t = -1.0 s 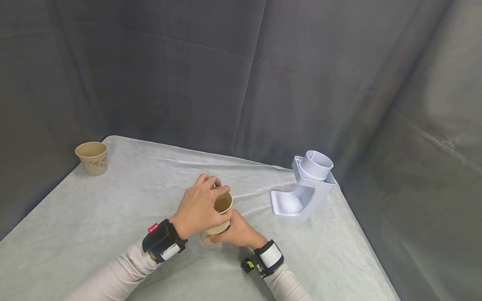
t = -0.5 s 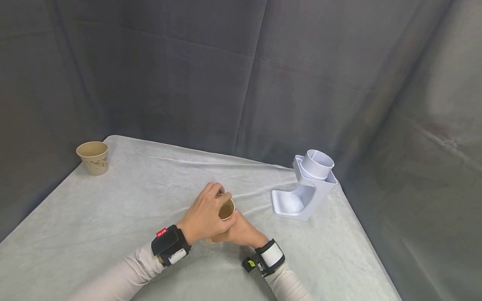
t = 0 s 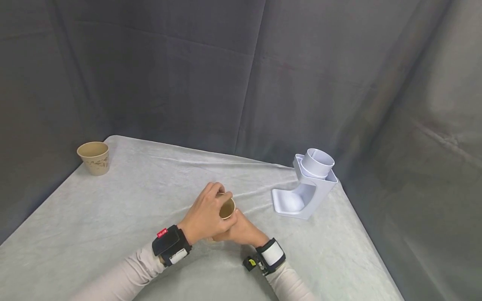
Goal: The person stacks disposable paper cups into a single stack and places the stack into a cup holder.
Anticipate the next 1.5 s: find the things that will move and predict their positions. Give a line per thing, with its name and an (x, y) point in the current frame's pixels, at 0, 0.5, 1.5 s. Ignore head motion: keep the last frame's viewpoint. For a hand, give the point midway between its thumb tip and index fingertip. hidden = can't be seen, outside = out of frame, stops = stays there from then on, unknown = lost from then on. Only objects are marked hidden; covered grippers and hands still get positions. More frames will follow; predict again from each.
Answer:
left hand: (235, 203) (235, 202) (139, 146)

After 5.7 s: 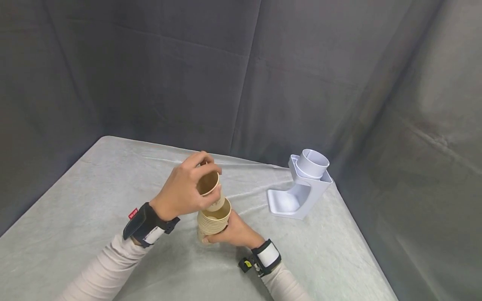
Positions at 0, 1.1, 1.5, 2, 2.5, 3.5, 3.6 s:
brown paper cup: (211, 189) (219, 202) (220, 205) (221, 211) (220, 209) (214, 206) (214, 205)
left hand: (222, 179) (231, 197) (232, 201) (233, 207) (233, 204) (208, 191) (208, 191)
right hand: (207, 222) (208, 223) (208, 221) (208, 223) (207, 224) (224, 192) (225, 192)

